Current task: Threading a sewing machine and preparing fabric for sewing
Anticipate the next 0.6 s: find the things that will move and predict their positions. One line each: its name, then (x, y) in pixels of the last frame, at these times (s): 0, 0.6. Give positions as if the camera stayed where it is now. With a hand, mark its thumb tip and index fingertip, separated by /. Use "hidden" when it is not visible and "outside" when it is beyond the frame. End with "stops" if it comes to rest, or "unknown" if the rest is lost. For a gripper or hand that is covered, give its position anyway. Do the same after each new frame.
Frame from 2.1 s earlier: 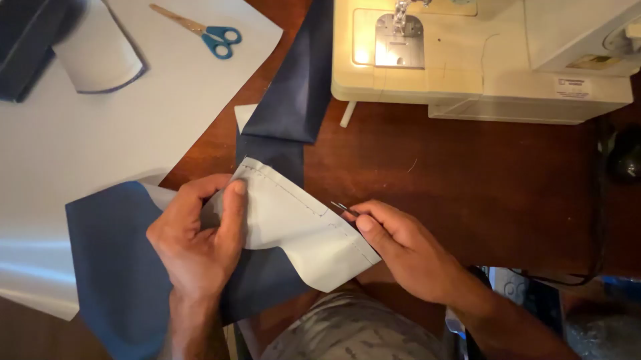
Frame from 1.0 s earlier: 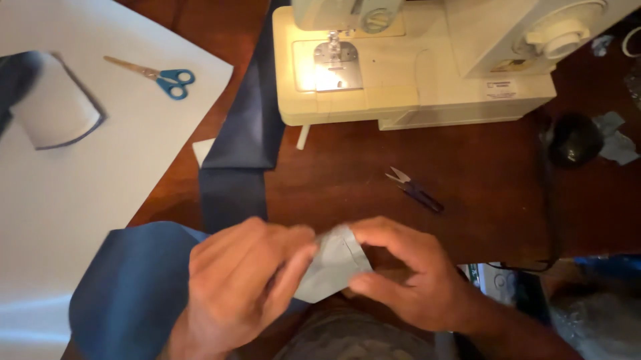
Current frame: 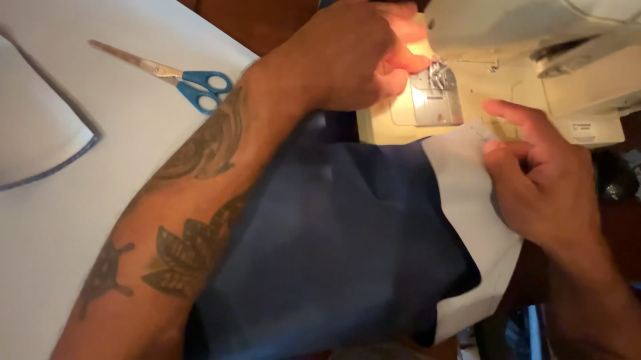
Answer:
left hand: (392, 79)/(393, 80) (401, 67)/(417, 51)
right hand: (494, 147)/(487, 107) (451, 145)/(446, 104)

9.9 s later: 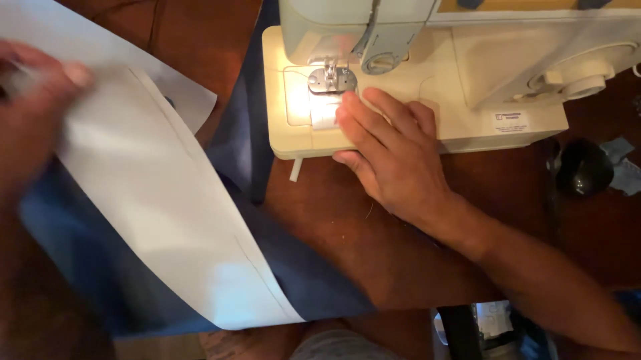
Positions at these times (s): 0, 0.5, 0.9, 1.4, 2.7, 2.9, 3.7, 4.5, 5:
navy fabric piece with white strip: (150, 220) (144, 189) (119, 166) stops
metal bobbin cover slide plate: (327, 113) (330, 123) (335, 129) stops
small clear bobbin: hidden (328, 94) (328, 94) hidden (325, 101) (325, 99) (521, 166) outside outside
left hand: (91, 63)/(69, 65) outside (212, 44)/(212, 62) (306, 111)/(295, 118) (325, 106)/(320, 101) (327, 106)/(312, 102) (524, 171)/(538, 155) outside outside
right hand: (336, 149)/(341, 118) (337, 137)/(343, 126) (361, 120)/(348, 122) (379, 154)/(374, 161) (352, 101)/(333, 100) (356, 96)/(340, 92) (507, 174)/(515, 148) outside outside

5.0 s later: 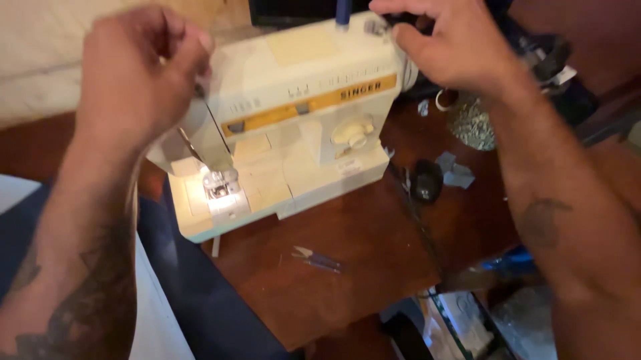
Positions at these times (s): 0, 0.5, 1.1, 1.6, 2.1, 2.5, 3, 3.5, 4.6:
strand of dark sewing thread: (210, 48) (186, 53) (181, 85) (142, 154) (109, 84) (174, 97) (207, 146) (217, 149) (334, 82)
left hand: (210, 42)/(211, 57) (177, 48)/(182, 66) (141, 38)/(147, 55) (97, 18)/(102, 37) (95, 63)/(108, 81) (151, 113)/(159, 127) (147, 138)/(158, 149) (249, 159)/(258, 156) (331, 82)/(331, 85)
right hand: (397, 22)/(377, 4) (395, 3)/outside (237, 138)/(220, 106) (217, 312)/(192, 284) (408, 356)/(381, 323) (357, 157)/(348, 150) (226, 155)/(217, 152) (233, 155)/(225, 157) (371, 32)/(378, 27)

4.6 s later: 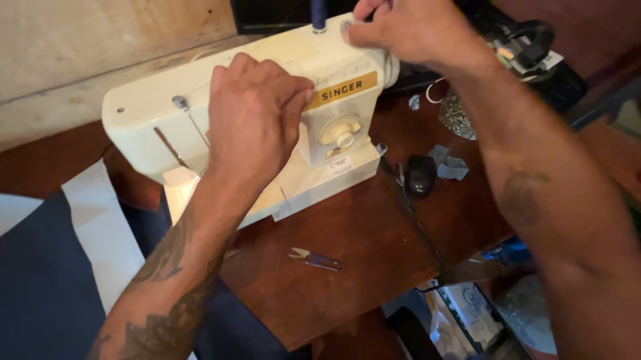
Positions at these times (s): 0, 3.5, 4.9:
strand of dark sewing thread: (317, 82) (315, 64) (317, 63)
left hand: (312, 82)/(314, 85) (297, 74)/(301, 77) (291, 78)/(295, 85)
right hand: (353, 30)/(360, 25) (366, 13)/(379, 36) (355, 9)/(364, 16)

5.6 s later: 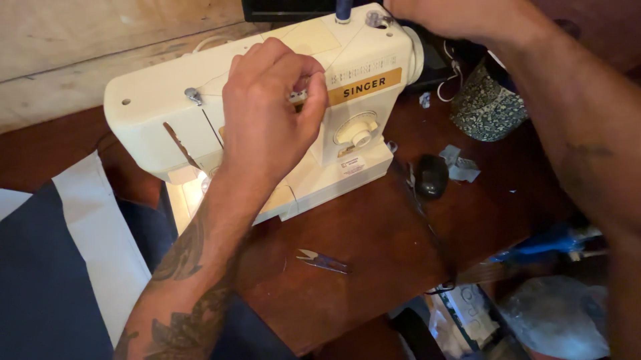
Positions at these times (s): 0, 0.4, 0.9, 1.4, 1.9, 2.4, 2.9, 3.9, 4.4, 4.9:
right hand: (390, 0)/(399, 5) (357, 7)/(365, 28) (371, 18)/(380, 23) unknown

